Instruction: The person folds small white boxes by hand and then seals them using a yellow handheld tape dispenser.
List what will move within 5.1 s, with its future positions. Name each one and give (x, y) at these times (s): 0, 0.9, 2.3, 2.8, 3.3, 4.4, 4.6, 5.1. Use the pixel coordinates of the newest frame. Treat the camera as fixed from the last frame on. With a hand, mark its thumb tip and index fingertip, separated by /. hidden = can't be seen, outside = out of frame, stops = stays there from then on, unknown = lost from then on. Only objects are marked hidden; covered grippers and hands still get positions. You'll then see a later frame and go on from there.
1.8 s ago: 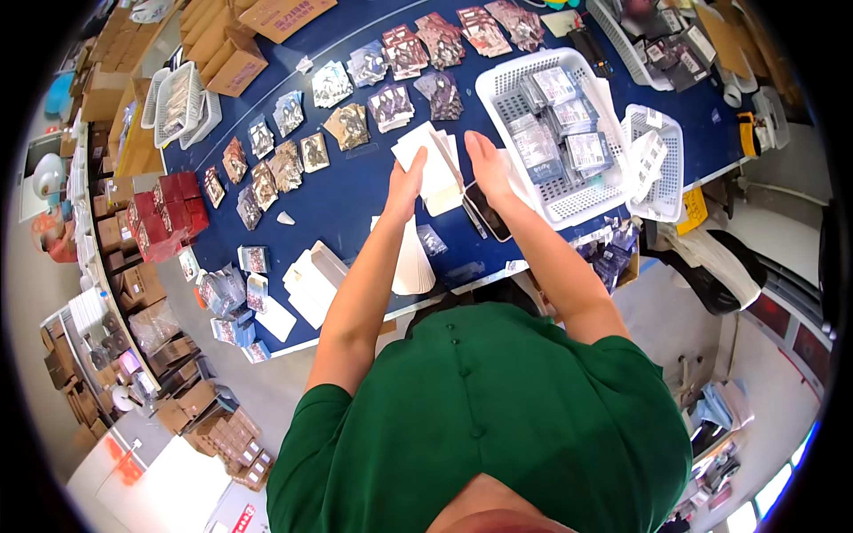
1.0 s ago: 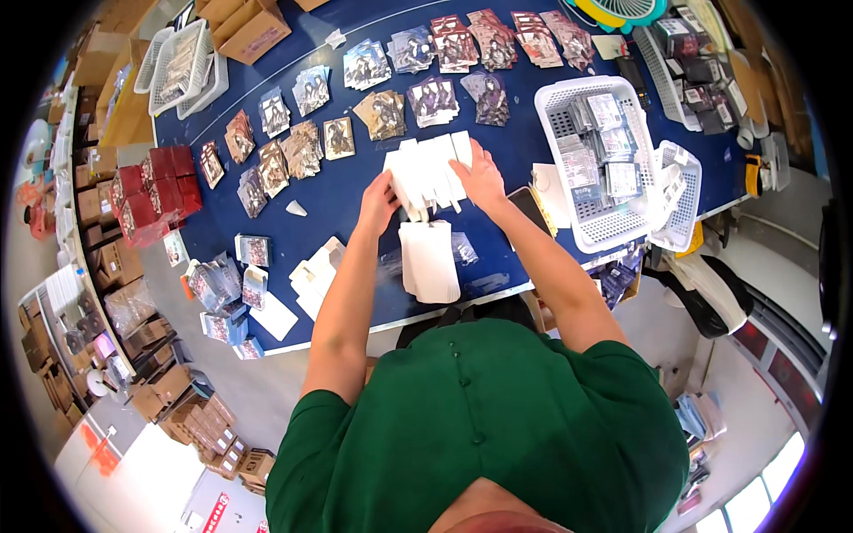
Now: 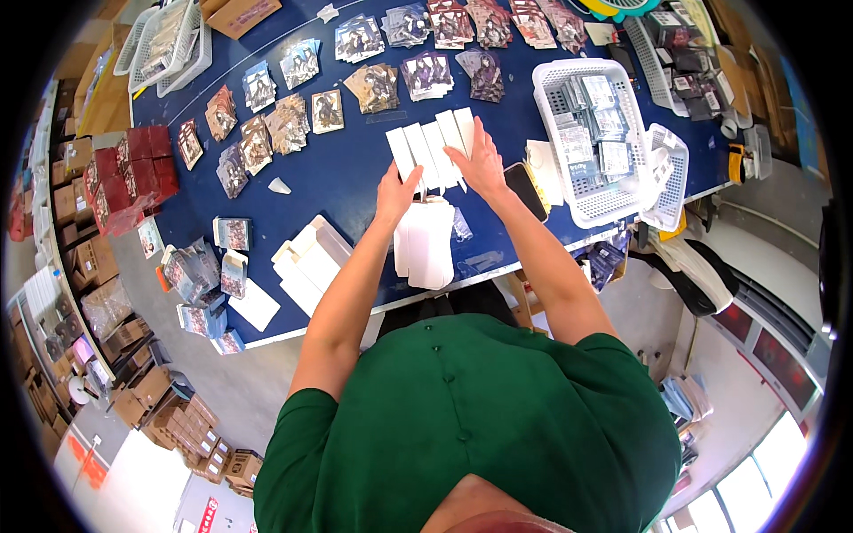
left hand: (420, 167)/(409, 163) (423, 193)/(392, 183) (337, 260)/(334, 243) (408, 161)/(373, 155) (421, 163)/(387, 151) (424, 170)/(408, 156) (427, 171)/(401, 157) (426, 174)/(397, 155)
right hand: (446, 150)/(480, 119) (435, 236)/(447, 223) (427, 180)/(428, 158) (460, 144)/(472, 126) (456, 150)/(470, 127) (435, 155)/(468, 114) (441, 149)/(475, 106) (440, 151)/(448, 113)

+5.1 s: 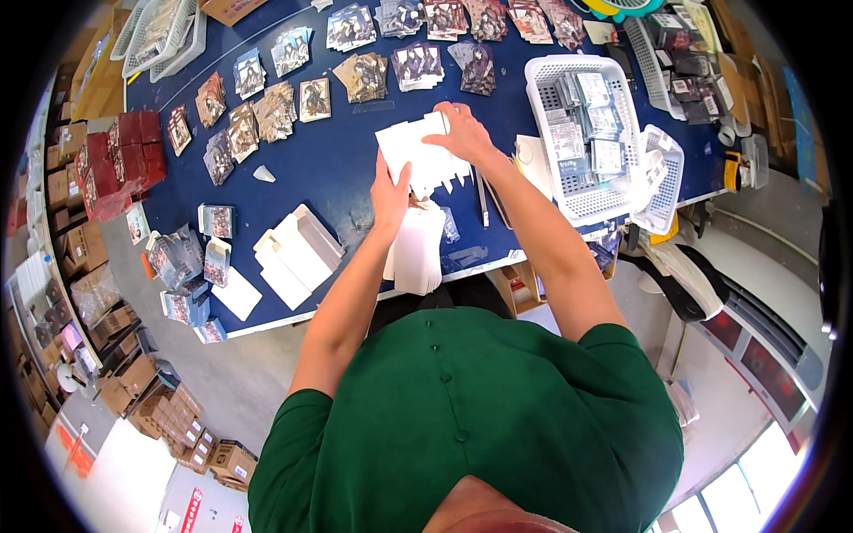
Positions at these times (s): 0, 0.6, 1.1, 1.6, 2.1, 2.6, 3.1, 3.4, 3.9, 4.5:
small white folding box: hidden hidden (411, 233) (412, 247) (397, 372) (394, 393) (394, 403) (350, 354) (367, 372) (361, 375)
left hand: (410, 165)/(381, 146) (412, 164)/(388, 148) (418, 248)/(374, 224) (430, 277)/(376, 239) (414, 381)/(374, 297) (406, 406)/(380, 309) (417, 404)/(378, 336) (394, 335)/(310, 304) (375, 366)/(336, 291) (361, 366)/(306, 324)
right hand: (426, 142)/(435, 104) (429, 136)/(444, 91) (448, 232)/(450, 216) (445, 249)/(438, 226) (404, 365)/(372, 353) (414, 392)/(397, 392) (439, 411)/(407, 425) (384, 398)/(373, 368) (381, 384)/(361, 366) (374, 364)/(374, 349)

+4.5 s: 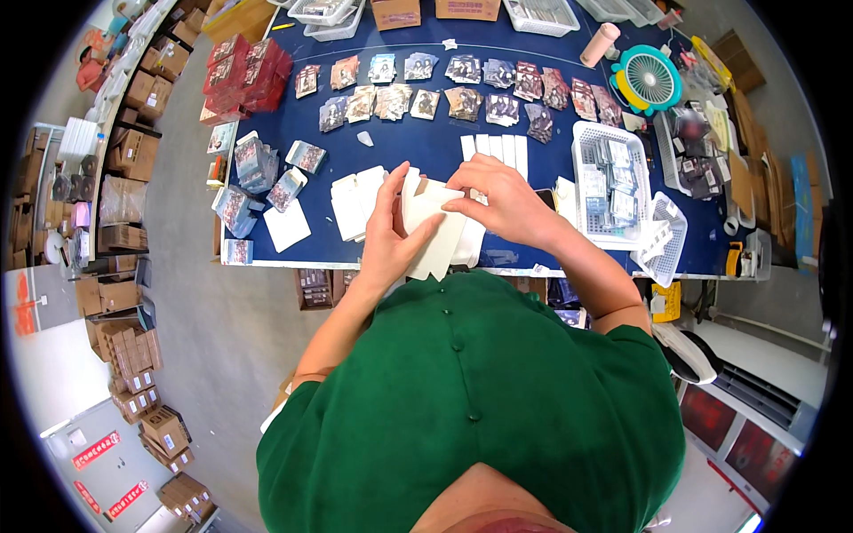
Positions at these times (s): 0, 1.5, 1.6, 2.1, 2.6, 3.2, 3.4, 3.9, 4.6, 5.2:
small white folding box: (432, 224) (356, 251) (352, 251) (375, 260) (405, 276) (483, 197) (469, 163) (462, 147) (446, 156) (446, 156)
left hand: (436, 216)/(413, 167) (394, 235)/(423, 198) (394, 237)/(420, 196) (403, 239)/(438, 221) (384, 229)/(449, 237) (470, 258)/(431, 200) (458, 198)/(418, 172) (443, 153)/(432, 151) (478, 241)/(444, 204) (469, 243)/(444, 190)
right hand: (452, 206)/(458, 194) (424, 236)/(416, 214) (423, 244)/(412, 219) (423, 266)/(412, 241) (438, 284)/(433, 265) (462, 205)/(468, 207) (465, 179)/(469, 173) (525, 190)/(524, 188) (480, 234)/(486, 221) (490, 215)/(494, 196)

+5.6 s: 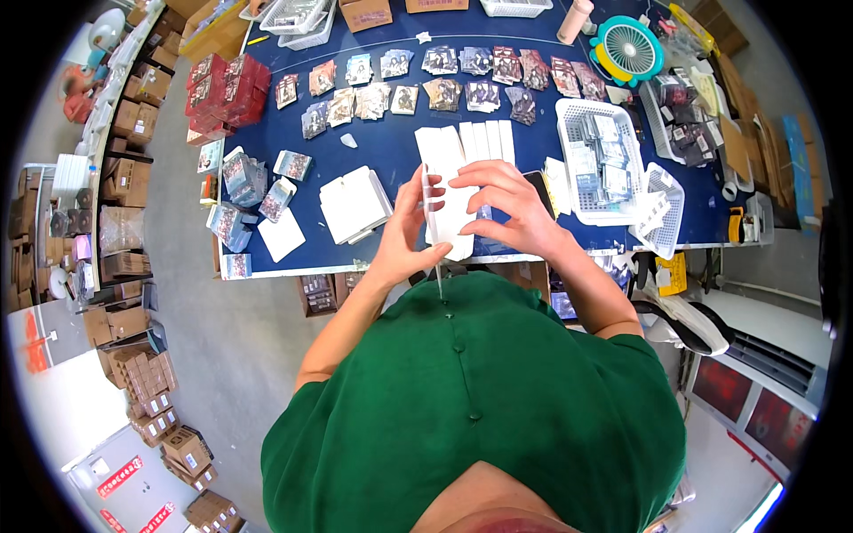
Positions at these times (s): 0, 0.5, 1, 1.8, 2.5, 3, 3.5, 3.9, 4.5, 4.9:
small white folding box: (431, 224) (414, 257) (390, 243) (386, 200) (403, 250) (408, 263) (414, 259) (409, 263) (394, 264) (389, 267)
left hand: (451, 248)/(425, 166) (411, 267)/(442, 187) (393, 268)/(412, 187) (434, 216)/(374, 154) (402, 218)/(381, 188) (374, 210)/(395, 236) (371, 207)/(431, 215) (369, 207)/(439, 220) (385, 238)/(423, 213) (393, 246)/(420, 217)
right hand: (470, 233)/(468, 204) (447, 215)/(432, 202) (437, 236)/(431, 231) (411, 220)/(407, 188) (424, 215)/(438, 207) (418, 236)/(421, 227) (433, 232)/(430, 226) (431, 238)/(420, 230) (428, 245)/(414, 220) (421, 252)/(399, 244)

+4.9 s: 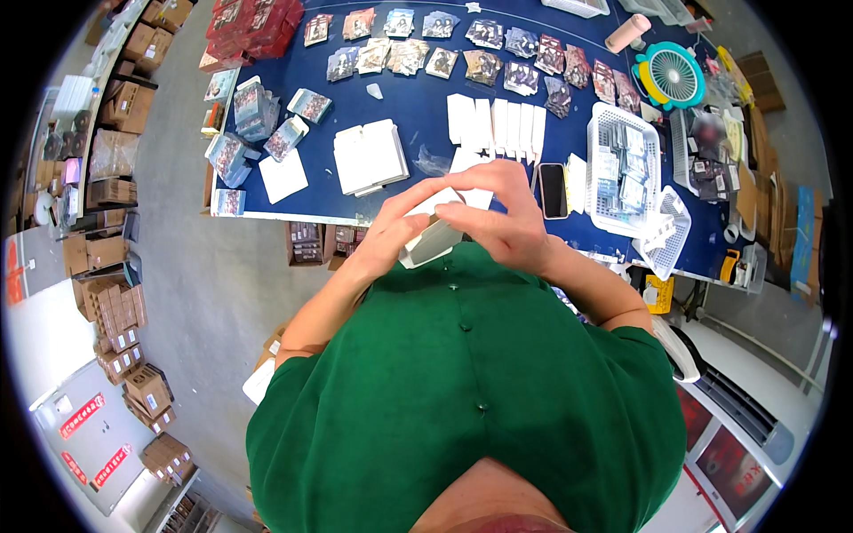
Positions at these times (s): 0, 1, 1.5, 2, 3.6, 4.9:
small white folding box: (432, 229) (448, 218) (462, 188) (420, 131) (450, 119) (450, 119)
flat white box blank: hidden hidden hidden hidden (469, 181) (409, 203)
left hand: (430, 207)/(459, 183) (455, 255)/(471, 200) (463, 196)/(465, 163) (394, 117)/(413, 126) (474, 208)/(446, 164) (421, 232)/(392, 181)
right hand: (457, 219)/(443, 207) (455, 232)/(445, 209) (475, 175)/(475, 149) (486, 145)/(489, 136) (496, 194)/(497, 182) (476, 137)/(469, 121)

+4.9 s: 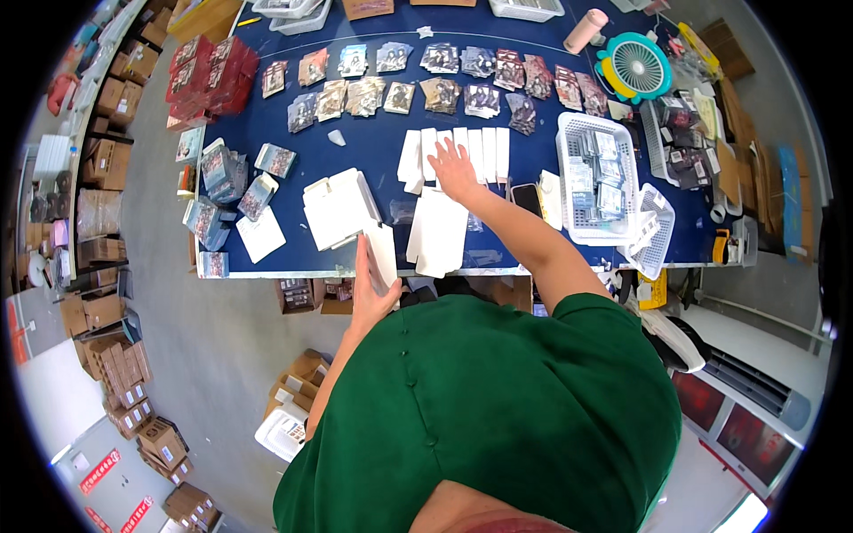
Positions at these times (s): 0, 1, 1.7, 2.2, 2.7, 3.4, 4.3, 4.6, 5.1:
row of small white boxes: (472, 153) (472, 153) (472, 153) (472, 153) (472, 153) (472, 153) (460, 178) (461, 178) (461, 190)
small white folding box: (429, 153) (429, 153) (429, 153) (429, 153) (429, 153) (429, 153) (421, 168) (420, 167) (420, 182)
flat white box blank: (381, 256) (400, 246) (413, 234) (482, 232) hidden hidden hidden hidden hidden
stack of flat white box blanks: (439, 232) (439, 232) (443, 232) (539, 267) (698, 241) (673, 231) (675, 204) stops
left hand: (397, 282)/(362, 236) (406, 267)/(391, 225) (425, 240)/(414, 227) (481, 217)/(483, 223) (571, 223)/(569, 222) (408, 198)/(405, 192) (419, 176)/(401, 174) (420, 168)/(392, 157) (421, 170)/(394, 159)
right hand: (442, 171)/(433, 156) (406, 249)/(403, 233) (436, 228)/(438, 230) (543, 271)/(526, 253) (698, 240)/(692, 239) (685, 222)/(697, 234) (469, 169)/(497, 153) (472, 161)/(492, 132) (427, 170)/(422, 155)

